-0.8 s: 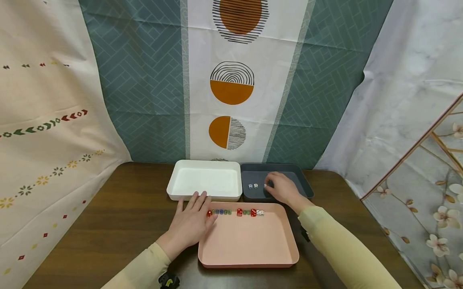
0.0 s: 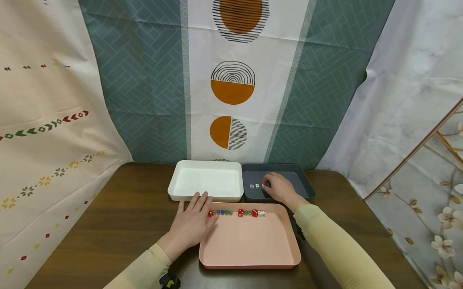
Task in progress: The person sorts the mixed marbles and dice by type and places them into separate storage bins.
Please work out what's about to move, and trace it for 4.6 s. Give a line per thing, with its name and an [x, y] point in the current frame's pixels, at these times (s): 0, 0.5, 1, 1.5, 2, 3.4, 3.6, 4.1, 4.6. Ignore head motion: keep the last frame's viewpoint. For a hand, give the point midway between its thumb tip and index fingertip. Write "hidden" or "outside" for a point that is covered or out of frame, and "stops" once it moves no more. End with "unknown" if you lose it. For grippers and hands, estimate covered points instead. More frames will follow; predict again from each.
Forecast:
right hand: [261, 187] [260, 187] [260, 187] [261, 186] [262, 186] [264, 202] [265, 205] [265, 213] [264, 215]

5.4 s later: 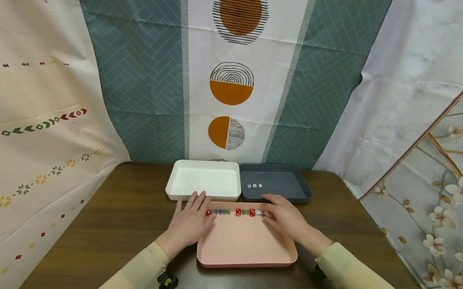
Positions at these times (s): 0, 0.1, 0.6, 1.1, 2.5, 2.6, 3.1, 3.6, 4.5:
small white die: [261, 213] [261, 213] [261, 215] [261, 215] [272, 190] [272, 189] [270, 187] [266, 186] [266, 186]
right hand: [260, 216] [259, 216] [261, 219] [259, 218] [270, 192] [270, 191] [268, 188] [264, 189] [263, 186]

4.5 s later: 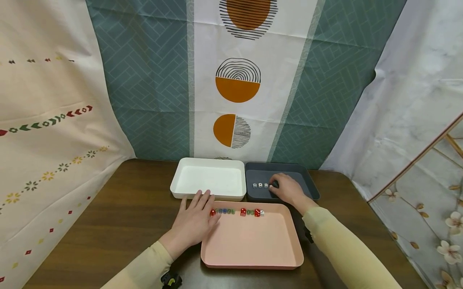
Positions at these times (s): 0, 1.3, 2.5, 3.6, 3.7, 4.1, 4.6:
right hand: [268, 186] [268, 193] [264, 213] [258, 215] [258, 214] [255, 215] [255, 217]

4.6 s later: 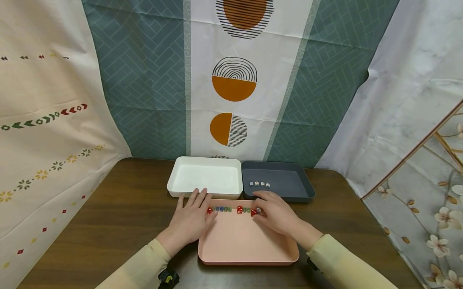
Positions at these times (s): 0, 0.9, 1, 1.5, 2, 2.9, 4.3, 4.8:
red die: [253, 212] [255, 213] [255, 213] [257, 211] [262, 204] [270, 196] [275, 185] [275, 184]
right hand: [251, 215] [252, 216] [252, 216] [254, 213] [261, 206] [267, 199] [273, 187] [273, 186]

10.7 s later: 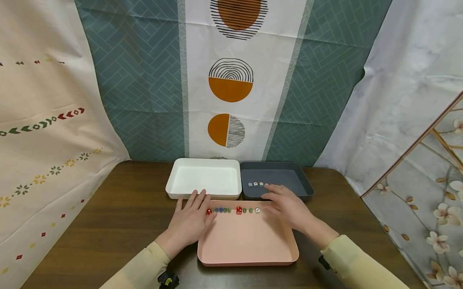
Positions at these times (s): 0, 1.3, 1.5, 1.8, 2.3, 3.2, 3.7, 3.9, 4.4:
small white die: [258, 210] [258, 210] [258, 210] [259, 211] [259, 213] [260, 213] [262, 210] [263, 208] [268, 202]
right hand: [262, 205] [257, 212] [257, 213] [256, 214] [257, 216] [258, 215] [261, 211] [262, 210] [266, 206]

